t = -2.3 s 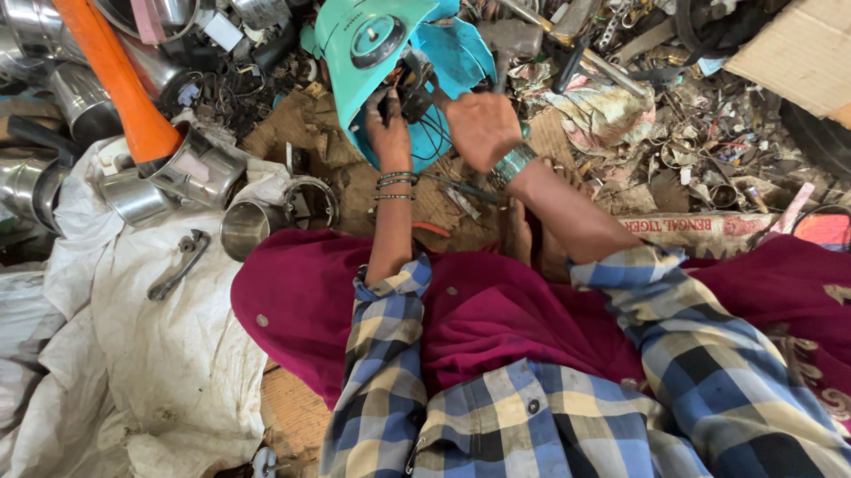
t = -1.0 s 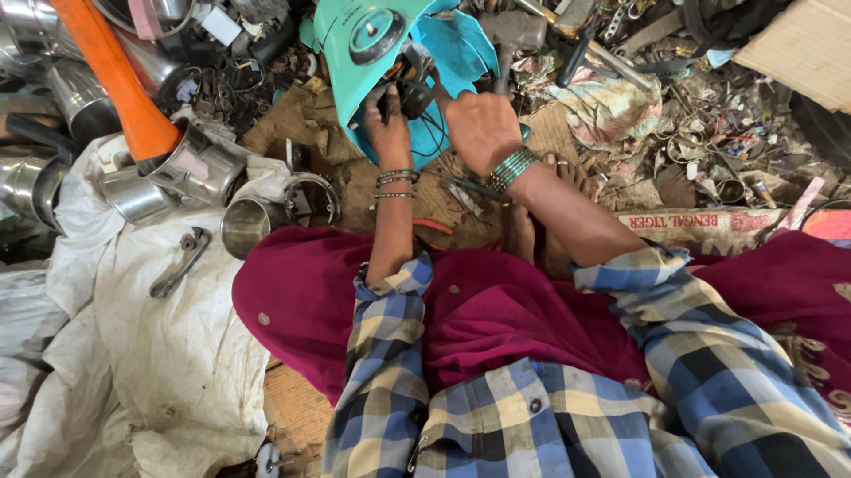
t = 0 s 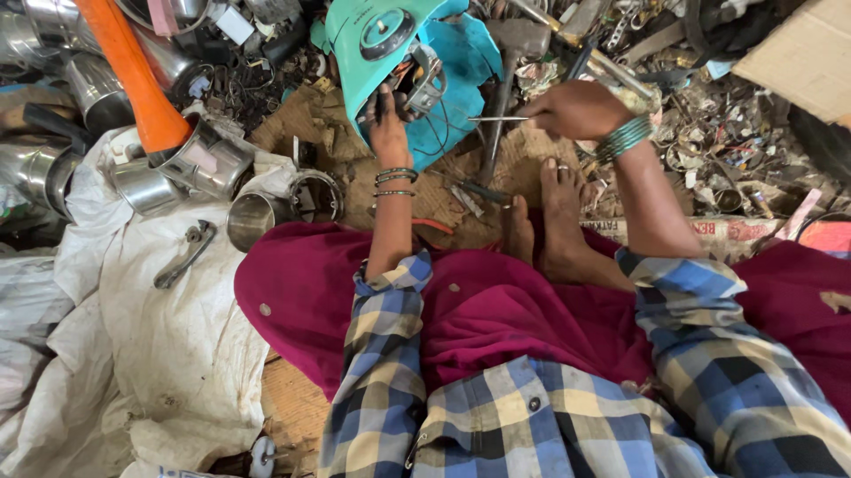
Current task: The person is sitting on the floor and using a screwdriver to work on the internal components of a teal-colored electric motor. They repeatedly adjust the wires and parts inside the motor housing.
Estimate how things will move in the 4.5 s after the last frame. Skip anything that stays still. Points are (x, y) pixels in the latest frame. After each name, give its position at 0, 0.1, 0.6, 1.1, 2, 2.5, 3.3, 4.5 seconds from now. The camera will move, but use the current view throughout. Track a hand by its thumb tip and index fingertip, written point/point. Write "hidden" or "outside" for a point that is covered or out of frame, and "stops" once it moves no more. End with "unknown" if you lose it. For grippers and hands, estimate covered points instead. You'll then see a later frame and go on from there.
teal mixer housing with motor: (406, 72) (402, 72) (407, 79) (408, 82) (409, 99) (401, 95) (397, 92) (404, 90)
black-handled screwdriver: (521, 118) (531, 108) (554, 104) (551, 108) (515, 126) (465, 106) (419, 138) (547, 105)
left hand: (385, 88)/(390, 83) (387, 86)/(387, 80) (400, 87)/(395, 79) (405, 91)/(399, 87) (350, 140)/(318, 116) (360, 133)/(327, 105) (361, 130)/(329, 103) (374, 146)/(334, 114)
right hand: (533, 120)/(523, 116) (545, 114)/(540, 110) (570, 109)/(569, 101) (566, 112)/(564, 105) (529, 129)/(521, 112) (464, 118)/(460, 97) (432, 172)/(423, 147) (559, 116)/(558, 91)

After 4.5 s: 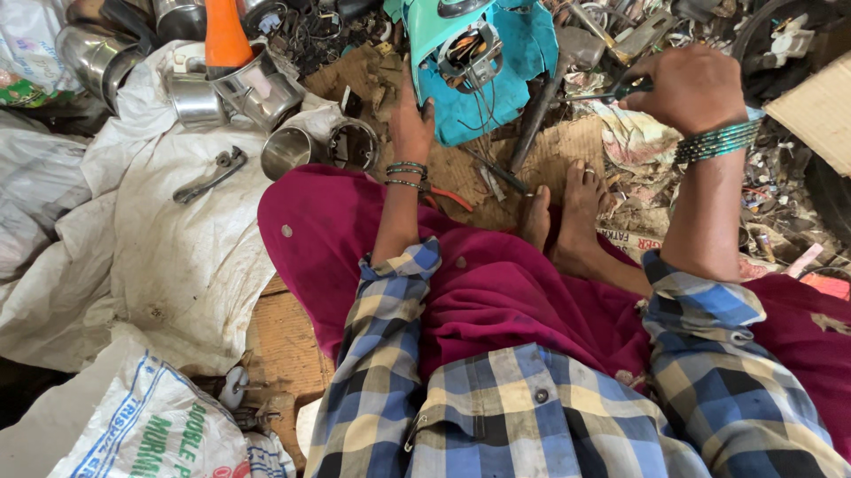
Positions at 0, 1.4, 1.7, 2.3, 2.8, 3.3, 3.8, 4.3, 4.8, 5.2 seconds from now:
black-handled screwdriver: (614, 93) (490, 138) (491, 138) (490, 138) (488, 130) (486, 125) (488, 125) (494, 124) (503, 124) (493, 135)
left hand: (428, 103)/(400, 60) (435, 110)/(409, 72) (435, 112)/(408, 73) (433, 113)/(409, 74) (431, 114)/(414, 76) (432, 116)/(411, 73) (433, 117)/(412, 70) (432, 116)/(408, 77) (443, 108)/(411, 70) (440, 107)/(410, 70)
right hand: (623, 105)/(628, 81) (494, 154)/(499, 136) (494, 153)/(498, 133) (490, 150)/(493, 147) (487, 139)/(483, 129) (486, 135)/(490, 123) (485, 134)/(489, 119) (499, 147)/(502, 131) (504, 140)/(511, 121) (499, 134)/(495, 145)

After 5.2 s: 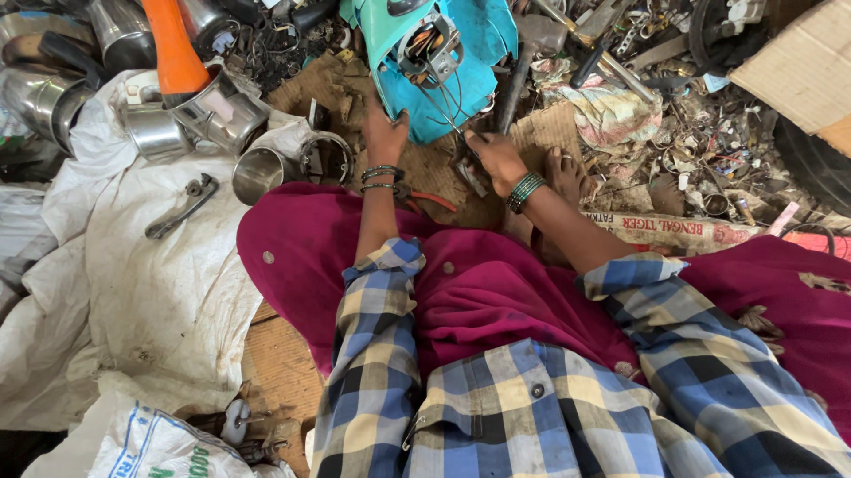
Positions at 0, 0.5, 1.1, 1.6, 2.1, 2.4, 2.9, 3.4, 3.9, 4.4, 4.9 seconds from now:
black-handled screwdriver: (460, 135) (456, 137) (455, 139) (454, 139) (454, 139) (445, 139) (444, 133) (443, 127) (443, 125) (463, 119) (555, 72)
left hand: (404, 111)/(368, 77) (408, 116)/(397, 129) (407, 120)/(388, 97) (407, 119)/(391, 101) (408, 120)/(389, 97) (406, 118)/(394, 107) (402, 120)/(386, 97) (402, 122)/(391, 100) (404, 122)/(398, 110) (404, 120)/(397, 118) (406, 114)/(392, 120)
right hand: (466, 134)/(463, 145) (464, 138)/(466, 153) (461, 138)/(466, 152) (462, 139)/(466, 153) (462, 139)/(466, 152) (452, 137)/(452, 152) (448, 129)/(453, 140) (445, 125)/(449, 140) (447, 125)/(457, 135) (476, 140)/(472, 119) (560, 86)/(557, 74)

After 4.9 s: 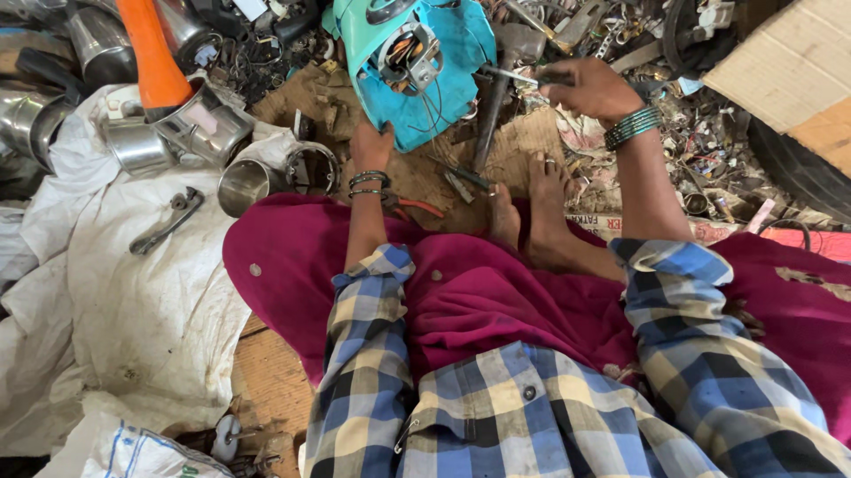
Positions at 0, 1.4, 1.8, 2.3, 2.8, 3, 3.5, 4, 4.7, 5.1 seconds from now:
teal mixer housing with motor: (412, 61) (414, 58) (413, 59) (414, 55) (412, 60) (409, 62) (418, 57) (430, 46) (422, 46) (419, 48)
black-handled screwdriver: (535, 80) (481, 81) (482, 78) (467, 84) (457, 81) (464, 86) (478, 90) (474, 92) (487, 68) (467, 77)
left hand: (392, 123)/(379, 129) (374, 119)/(364, 103) (375, 120)/(362, 103) (374, 119)/(361, 97) (371, 125)/(363, 102) (374, 125)/(367, 111) (362, 73)/(301, 46) outside outside outside
right hand: (540, 93)/(536, 81) (484, 90)/(487, 79) (481, 83)/(484, 74) (465, 89)/(472, 85) (467, 109)/(467, 74) (464, 102)/(469, 86) (480, 96)/(477, 92) (486, 83)/(475, 93) (488, 81)/(489, 72) (469, 84)/(468, 78)

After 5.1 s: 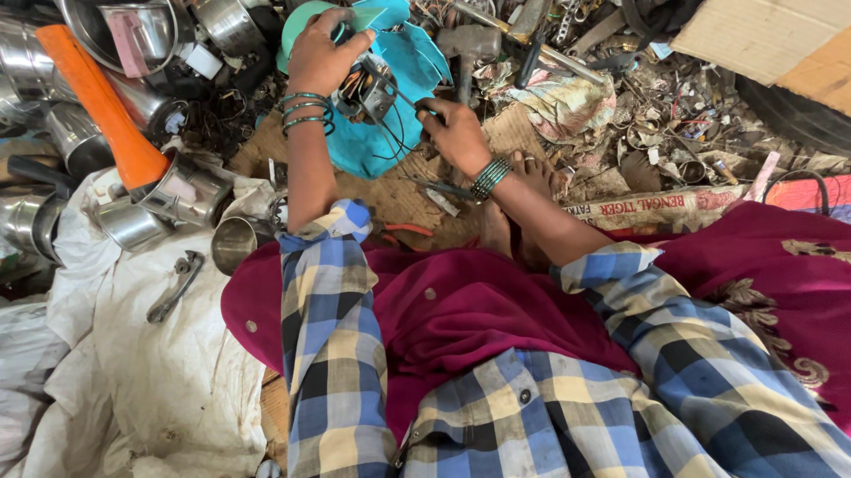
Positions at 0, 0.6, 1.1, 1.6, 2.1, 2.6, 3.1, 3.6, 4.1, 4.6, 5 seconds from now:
right hand: (421, 114)/(419, 107) (416, 117)/(414, 105) (404, 113)/(406, 137) (405, 116)/(420, 128) (414, 120)/(429, 117) (437, 123)/(441, 105) (433, 130)/(436, 113) stops

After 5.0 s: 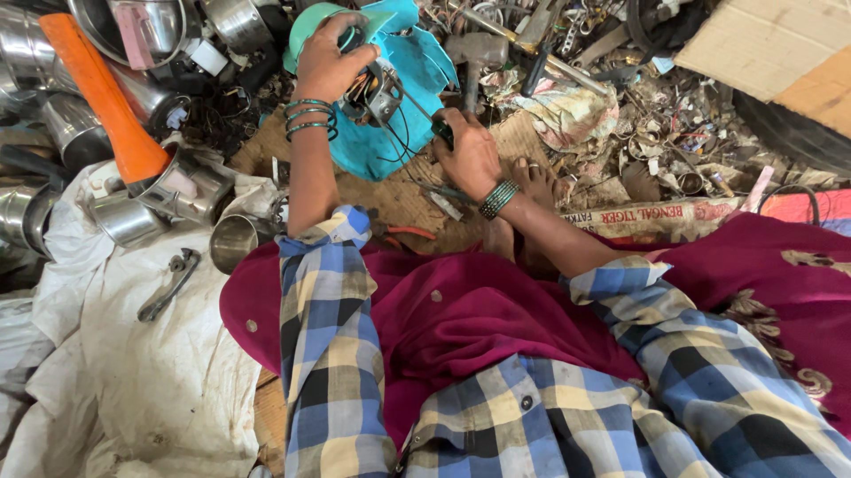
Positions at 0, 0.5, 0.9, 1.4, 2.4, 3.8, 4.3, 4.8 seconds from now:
left hand: (374, 51)/(362, 24) (373, 53)/(361, 26) (374, 53)/(362, 26) (373, 56)/(362, 29) (372, 70)/(357, 36) (368, 69)/(355, 36) stops
right hand: (440, 139)/(440, 115) (443, 141)/(439, 115) (447, 139)/(442, 114) (447, 140)/(441, 115) (426, 128)/(429, 141) (448, 129)/(444, 106) (443, 136)/(448, 116) (460, 135)/(460, 120)

